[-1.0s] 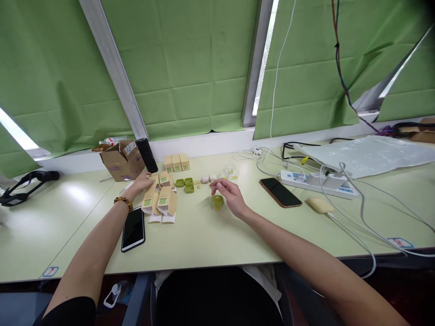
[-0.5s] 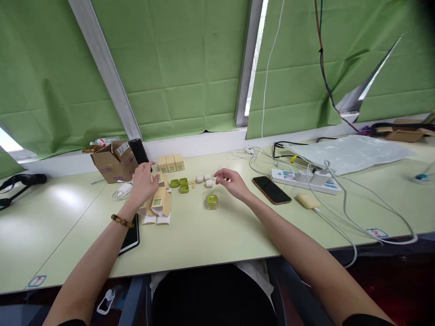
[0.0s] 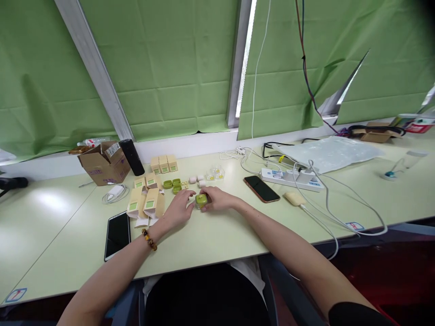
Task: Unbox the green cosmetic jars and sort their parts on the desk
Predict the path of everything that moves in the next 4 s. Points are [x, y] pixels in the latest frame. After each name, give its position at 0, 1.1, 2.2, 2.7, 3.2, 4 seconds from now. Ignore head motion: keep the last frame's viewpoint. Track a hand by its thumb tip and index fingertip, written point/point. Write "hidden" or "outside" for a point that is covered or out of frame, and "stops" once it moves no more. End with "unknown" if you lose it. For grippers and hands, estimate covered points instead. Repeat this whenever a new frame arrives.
green square jar shell: [201, 199] [203, 182] [196, 193] [191, 197] [179, 191] [188, 201]
clear plastic jar cover: [201, 204] [201, 187] [198, 194] [197, 197] [203, 187] [205, 180]
white jar insert: hidden [201, 188] hidden hidden [185, 191] [192, 204]
left hand: [194, 203]/[197, 196] [191, 203]/[188, 195] [191, 198]/[191, 191] [189, 192]/[188, 196] [176, 186]/[176, 191] [187, 194]/[184, 198]
right hand: [202, 211]/[201, 199] [209, 190]/[200, 175] [194, 200]/[196, 184] [187, 206]/[192, 190] [194, 193]/[202, 182] [212, 177]/[210, 172]

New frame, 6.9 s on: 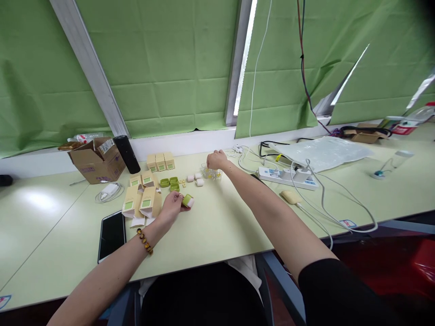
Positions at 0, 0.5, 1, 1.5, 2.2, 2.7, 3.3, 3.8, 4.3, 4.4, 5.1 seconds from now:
green square jar shell: [186, 200] [186, 200] [186, 200] [185, 199] [181, 189] [186, 186] [190, 188] [191, 188] [183, 188] [183, 189] [180, 192]
white jar insert: [191, 203] [191, 203] [191, 203] [189, 200] [186, 191] [192, 189] [183, 189] [184, 189] [188, 192] [188, 192] [185, 192]
left hand: [184, 194]/[183, 197] [184, 195]/[183, 197] [184, 194]/[183, 197] [185, 192]/[182, 196] [176, 184]/[174, 189] [186, 192]/[180, 183] [184, 190]/[191, 188] [182, 189]/[186, 182] [184, 191]/[184, 184] [184, 192]/[184, 183] [180, 193]/[185, 187]
right hand: [210, 166]/[209, 163] [216, 165]/[209, 165] [216, 165]/[209, 165] [208, 160]/[201, 159] [180, 196]/[187, 188] [191, 193]/[192, 185] [190, 196]/[189, 180] [193, 193]/[188, 181] [190, 195]/[183, 186] stops

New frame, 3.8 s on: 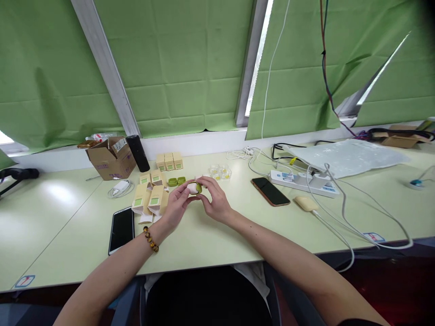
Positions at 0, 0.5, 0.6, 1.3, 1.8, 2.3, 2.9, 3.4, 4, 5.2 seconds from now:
green square jar shell: [198, 188] [190, 188] [190, 188] [188, 191] [192, 190] [191, 188] [190, 187] [188, 186] [185, 184] [186, 183]
white jar insert: [192, 188] [196, 192] [196, 192] [192, 192] [198, 187] [212, 173] [211, 173] [202, 176] [199, 182] [198, 184]
left hand: [189, 188]/[194, 182] [192, 191]/[192, 184] [191, 192]/[192, 183] [188, 193]/[193, 187] [196, 194]/[194, 184] [193, 191]/[188, 182] [192, 189]/[187, 182] [189, 188]/[184, 181] [187, 187]/[181, 180] [189, 189]/[182, 177]
right hand: [200, 193]/[195, 181] [198, 195]/[191, 185] [198, 194]/[191, 186] [194, 194]/[189, 187] [199, 190]/[196, 186] [217, 170]/[213, 172] [214, 173]/[214, 166] [204, 179]/[201, 172] [201, 184]/[198, 180] [201, 188]/[201, 180]

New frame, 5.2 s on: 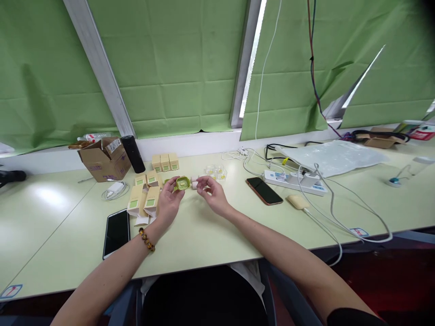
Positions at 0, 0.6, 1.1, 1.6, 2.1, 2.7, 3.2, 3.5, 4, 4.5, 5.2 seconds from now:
green square jar shell: [182, 184] [193, 192] [198, 186] [195, 190] [195, 190] [194, 192] [196, 190] [192, 191] [193, 196] [194, 196] [194, 200]
left hand: [185, 189]/[178, 178] [194, 198]/[190, 185] [191, 195]/[188, 184] [189, 194]/[192, 192] [189, 193]/[190, 192] [188, 194]/[189, 196] [193, 198]/[190, 182] [192, 197]/[191, 185] [194, 200]/[195, 189] [193, 199]/[195, 188] [194, 205]/[194, 195]
right hand: [197, 189]/[197, 181] [195, 199]/[190, 183] [203, 188]/[195, 181] [197, 195]/[193, 185] [196, 196]/[194, 186] [192, 199]/[192, 187] [197, 196]/[196, 184] [198, 197]/[193, 185] [199, 194]/[194, 194] [198, 193]/[195, 197] [202, 188]/[200, 192]

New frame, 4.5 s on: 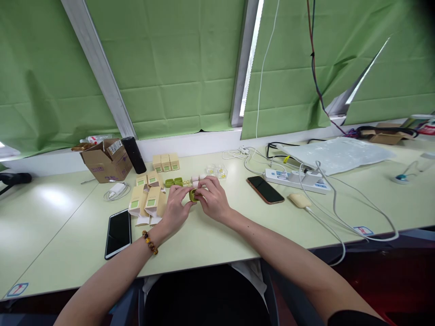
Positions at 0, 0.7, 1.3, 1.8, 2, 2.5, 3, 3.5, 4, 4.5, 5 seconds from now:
green square jar shell: [194, 196] [195, 200] [197, 208] [196, 208] [196, 208] [191, 194] [180, 191] [170, 189] [171, 189] [171, 189] hidden
tiny yellow jar part: hidden [199, 190] [185, 186] stops
left hand: [193, 199]/[195, 188] [195, 205]/[194, 195] [197, 213]/[197, 207] unknown
right hand: [198, 193]/[195, 197] [202, 188]/[199, 192] [189, 184]/[187, 187] [188, 185]/[187, 186] [192, 178]/[191, 180] [209, 195]/[206, 195] [207, 198]/[206, 199] stops

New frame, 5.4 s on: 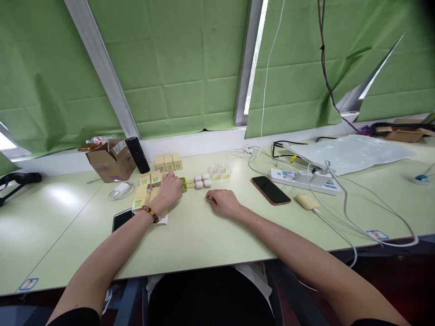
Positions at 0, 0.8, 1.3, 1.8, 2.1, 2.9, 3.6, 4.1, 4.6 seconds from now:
small tan carton with green label: [177, 162] [177, 162] [177, 162] [177, 162] [177, 162] [177, 162] [180, 164] [190, 159] [200, 200]
left hand: [179, 186]/[178, 193] [169, 189]/[169, 194] [169, 190]/[170, 195] [172, 188]/[170, 192] [165, 173]/[167, 175] [171, 169]/[173, 160] [179, 168]/[179, 163] [188, 162]/[185, 153] [197, 205]/[197, 190]

